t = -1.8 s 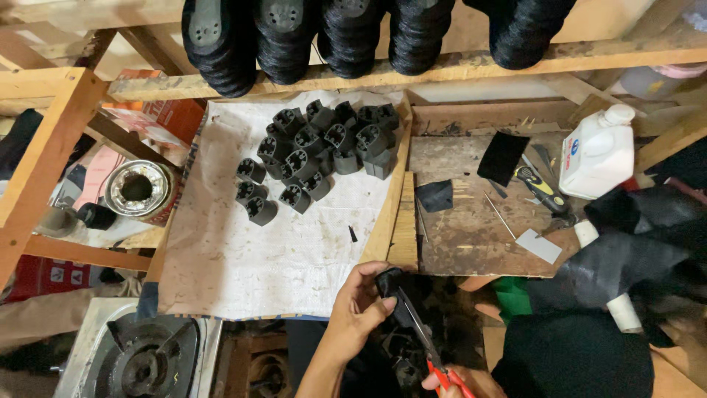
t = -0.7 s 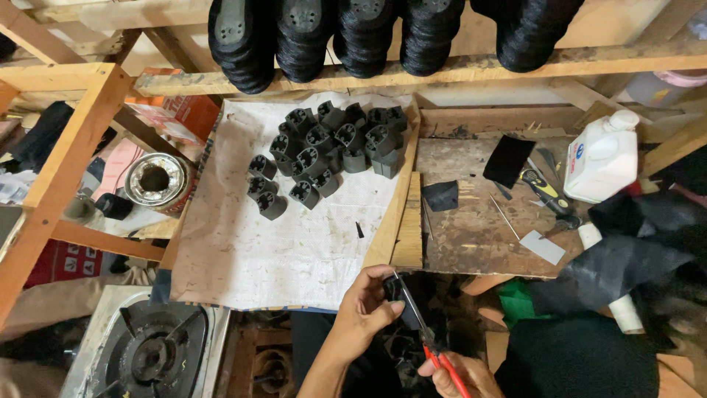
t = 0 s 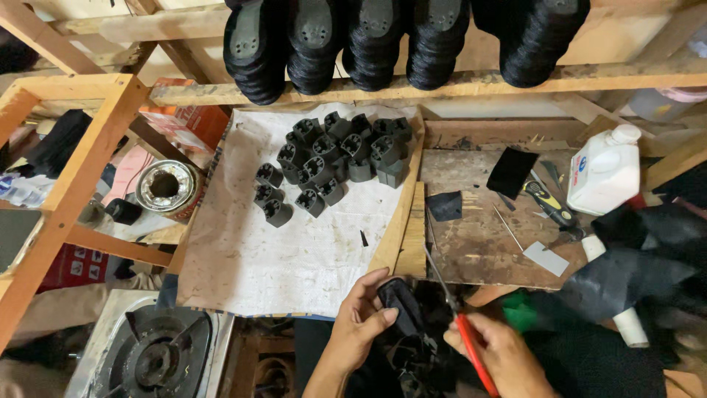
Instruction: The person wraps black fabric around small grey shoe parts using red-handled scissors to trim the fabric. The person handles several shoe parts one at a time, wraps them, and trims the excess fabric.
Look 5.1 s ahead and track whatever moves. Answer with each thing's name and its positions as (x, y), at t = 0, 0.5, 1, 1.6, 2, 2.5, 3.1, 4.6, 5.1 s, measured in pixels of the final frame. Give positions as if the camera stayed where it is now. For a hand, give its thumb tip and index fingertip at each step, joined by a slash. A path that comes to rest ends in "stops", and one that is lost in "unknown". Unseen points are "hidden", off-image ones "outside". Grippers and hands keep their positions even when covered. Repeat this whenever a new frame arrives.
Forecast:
red-handled scissors: (458, 314) (476, 239) (476, 239) (476, 239) (476, 239) (479, 241) (461, 332) (456, 345) (465, 343)
shoe heel wrapped in black fabric: (400, 304) (404, 314) (418, 326) (434, 334) (419, 330) (394, 323) (390, 306) (394, 313) (388, 308)
left hand: (395, 315)/(389, 273) (402, 333)/(390, 290) (416, 340)/(411, 306) (413, 330)/(414, 299) (421, 336)/(411, 300) (409, 332)/(398, 296) (409, 316)/(394, 283) (415, 329)/(392, 282) (402, 320)/(385, 278)
right hand: (448, 336)/(457, 332) (446, 316)/(450, 298) (429, 343)/(439, 344) (426, 346)/(433, 317) (455, 309)/(445, 302) (494, 269)/(503, 246) (468, 375)/(476, 332) (456, 388)/(467, 338) (463, 381)/(474, 339)

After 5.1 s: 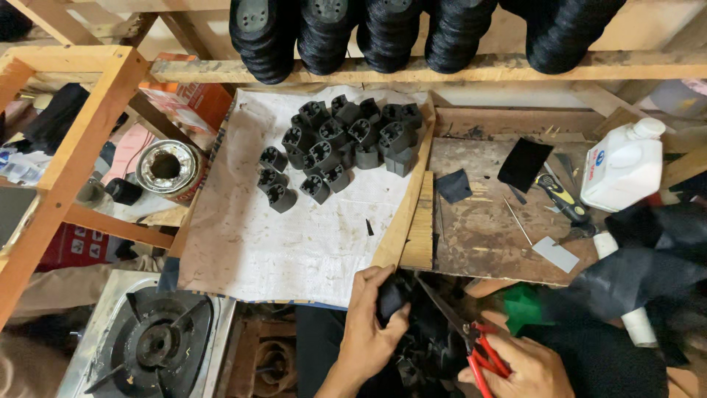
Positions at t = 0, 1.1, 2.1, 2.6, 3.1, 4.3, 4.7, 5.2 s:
red-handled scissors: (468, 335) (462, 335) (477, 336) (462, 342) (459, 348) (465, 352) (460, 342) (464, 352)
shoe heel wrapped in black fabric: (393, 298) (400, 308) (408, 309) (407, 304) (410, 310) (393, 296) (400, 308) (396, 309)
left hand: (407, 310)/(391, 268) (420, 321)/(410, 286) (422, 329)/(416, 291) (428, 324)/(403, 273) (434, 335)/(407, 275) (408, 315)/(389, 274) (418, 332)/(403, 284) (411, 333)/(398, 286)
right hand: (464, 372)/(477, 330) (460, 371)/(474, 320) (465, 367)/(474, 342) (457, 384)/(472, 330) (455, 376)/(464, 341) (460, 392)/(471, 344) (456, 374)/(465, 339) (462, 391)/(469, 351)

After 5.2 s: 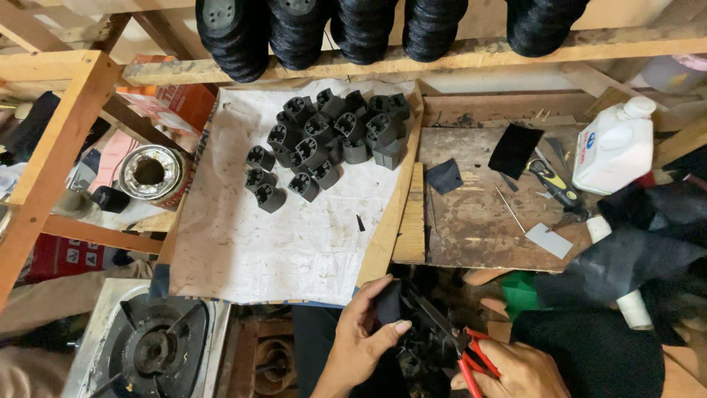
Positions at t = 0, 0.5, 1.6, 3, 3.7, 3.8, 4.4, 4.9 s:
red-handled scissors: (461, 342) (461, 340) (460, 350) (457, 349) (469, 337) (479, 312) (480, 225) (480, 225)
shoe heel wrapped in black fabric: (390, 303) (390, 306) (389, 310) (396, 327) (391, 331) (398, 330) (403, 339) (421, 340)
black fabric offcut: hidden hidden hidden hidden (435, 302) (444, 272) (446, 168) (446, 168)
left hand: (406, 326)/(391, 279) (396, 325)/(390, 287) (374, 307)/(392, 289) (380, 313)/(412, 314) (374, 309)/(410, 312) (375, 312)/(407, 308) (383, 317)/(409, 300) (400, 308)/(423, 285)
right hand: (461, 380)/(467, 340) (462, 379)/(466, 332) (459, 387)/(465, 341) (463, 388)/(463, 341) (468, 365)/(472, 339) (474, 341)/(485, 316) (456, 276)/(459, 263) (425, 321)/(412, 315)

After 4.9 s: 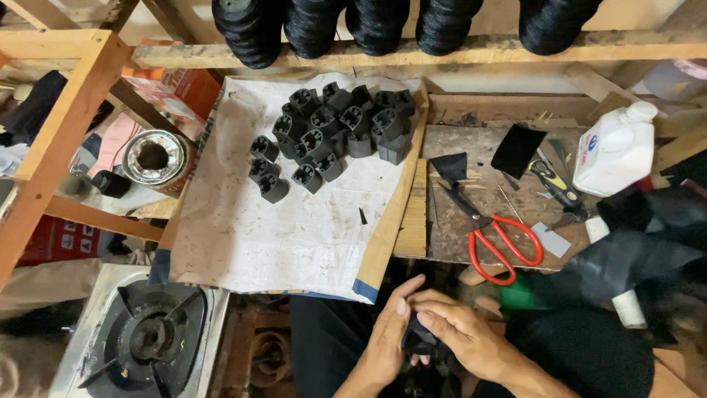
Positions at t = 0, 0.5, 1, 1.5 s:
right hand: (424, 316)/(410, 310) (438, 318)/(412, 306) (435, 326)/(414, 300) (425, 352)/(410, 305)

